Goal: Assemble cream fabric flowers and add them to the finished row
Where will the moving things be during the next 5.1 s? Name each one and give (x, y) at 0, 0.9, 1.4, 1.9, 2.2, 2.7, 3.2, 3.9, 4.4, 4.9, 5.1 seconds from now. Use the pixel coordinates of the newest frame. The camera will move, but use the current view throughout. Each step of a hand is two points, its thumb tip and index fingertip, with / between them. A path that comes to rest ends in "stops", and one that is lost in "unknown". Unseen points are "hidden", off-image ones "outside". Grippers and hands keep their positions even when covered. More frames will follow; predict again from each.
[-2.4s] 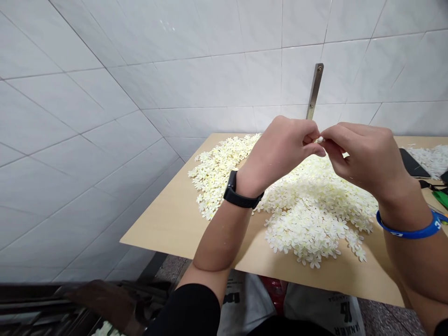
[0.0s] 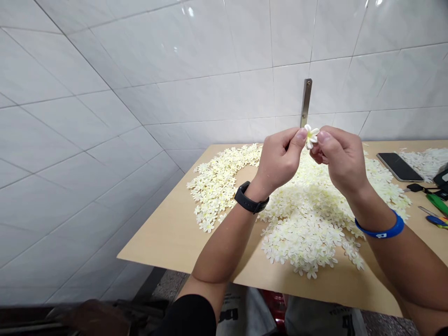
cream fabric flower: (310, 136) (319, 137) (313, 135) (307, 137) (305, 139) (301, 172) (309, 188) (308, 195) stops
left hand: (316, 128)/(299, 157) (320, 135)/(305, 158) (316, 130)/(302, 156) (317, 133)/(305, 157) (316, 134)/(306, 157) (301, 164)/(290, 181) (308, 187)/(297, 199) (309, 202)/(306, 204) (297, 195)/(309, 192) (304, 194)/(308, 193) (305, 195)/(307, 195)
right hand: (317, 132)/(322, 157) (318, 128)/(326, 153) (314, 129)/(322, 154) (313, 129)/(324, 153) (311, 132)/(321, 155) (298, 163)/(311, 179) (305, 184)/(317, 197) (310, 195)/(311, 196) (310, 194)/(313, 195) (309, 196)/(310, 196) (308, 198)/(310, 197)

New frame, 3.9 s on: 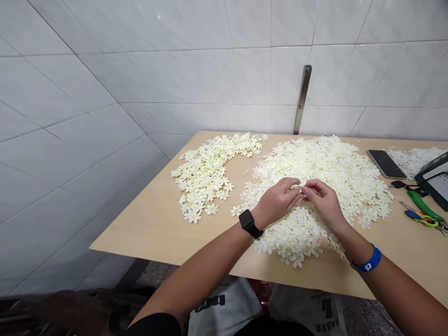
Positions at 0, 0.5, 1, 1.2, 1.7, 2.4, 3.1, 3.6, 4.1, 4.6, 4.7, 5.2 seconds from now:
left hand: (301, 195)/(297, 197) (289, 188)/(301, 186) (296, 188)/(300, 187) (296, 188)/(299, 189) (297, 187)/(297, 190) (297, 185)/(292, 183) (296, 187)/(299, 185) (296, 187)/(297, 190) (297, 188)/(300, 188) (295, 187)/(297, 191) (294, 185)/(295, 189) (297, 188)/(298, 191)

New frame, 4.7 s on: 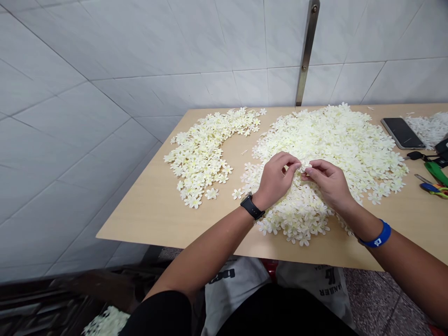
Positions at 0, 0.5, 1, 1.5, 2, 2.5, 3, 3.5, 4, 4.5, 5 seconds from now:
left hand: (298, 163)/(299, 167) (302, 166)/(303, 169) (297, 162)/(297, 165) (302, 165)/(302, 169) (301, 165)/(302, 165) (301, 166)/(303, 170) (303, 166)/(302, 169) (292, 161)/(294, 160) (302, 166)/(302, 170) stops

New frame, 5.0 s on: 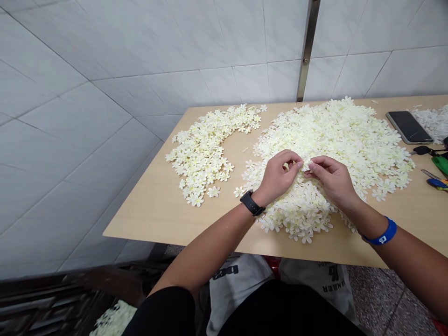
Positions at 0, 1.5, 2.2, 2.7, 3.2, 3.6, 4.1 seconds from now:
left hand: (304, 163)/(302, 167) (296, 154)/(294, 160) (308, 167)/(308, 166) (305, 164)/(305, 167) stops

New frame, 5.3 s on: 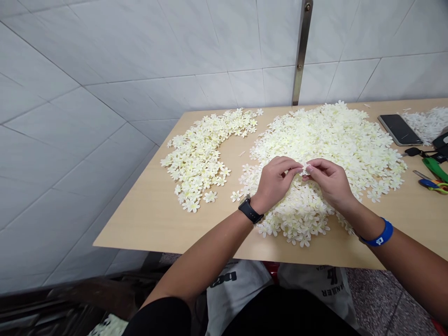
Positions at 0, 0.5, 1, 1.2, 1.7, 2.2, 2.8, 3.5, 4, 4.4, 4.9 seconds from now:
cream fabric flower: (305, 169) (300, 166) (301, 170) (302, 169) (299, 167) (296, 170) (291, 170) (294, 169) (292, 170) (287, 161) (288, 162)
left hand: (301, 168)/(304, 171) (303, 168)/(303, 165) (303, 169)/(303, 170) (302, 170)/(307, 167) (303, 169)/(303, 169) (302, 171)/(299, 170) (304, 170)/(303, 171) (310, 170)/(298, 171) (296, 159)/(296, 167) (286, 160)/(294, 160) (289, 156)/(294, 156)
right hand: (305, 168)/(306, 170) (305, 170)/(304, 168) (303, 169)/(305, 172) (305, 168)/(307, 171) (307, 169)/(305, 173) (306, 171)/(305, 175) (305, 170)/(305, 174) (306, 169)/(308, 172) (315, 160)/(317, 169) (313, 162)/(314, 167) (325, 155)/(323, 164)

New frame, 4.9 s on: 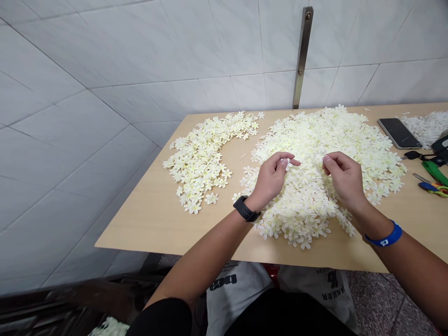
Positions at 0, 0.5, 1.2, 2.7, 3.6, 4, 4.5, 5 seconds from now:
cream fabric flower: (288, 164) (286, 162) (294, 173) (298, 173) (285, 163) (292, 167) (302, 173) (306, 172)
left hand: (289, 159)/(295, 159) (287, 161)/(294, 161) (304, 175)/(305, 153) (307, 172)/(297, 177) (283, 171)/(290, 160) (293, 178)/(304, 167) (302, 174)/(311, 163) (308, 175)/(301, 183)
right hand: (325, 158)/(324, 167) (326, 153)/(322, 170) (309, 173)/(306, 175) (304, 173)/(308, 174) (328, 159)/(324, 148) (304, 180)/(299, 181) (305, 176)/(306, 180) (303, 177)/(307, 174)

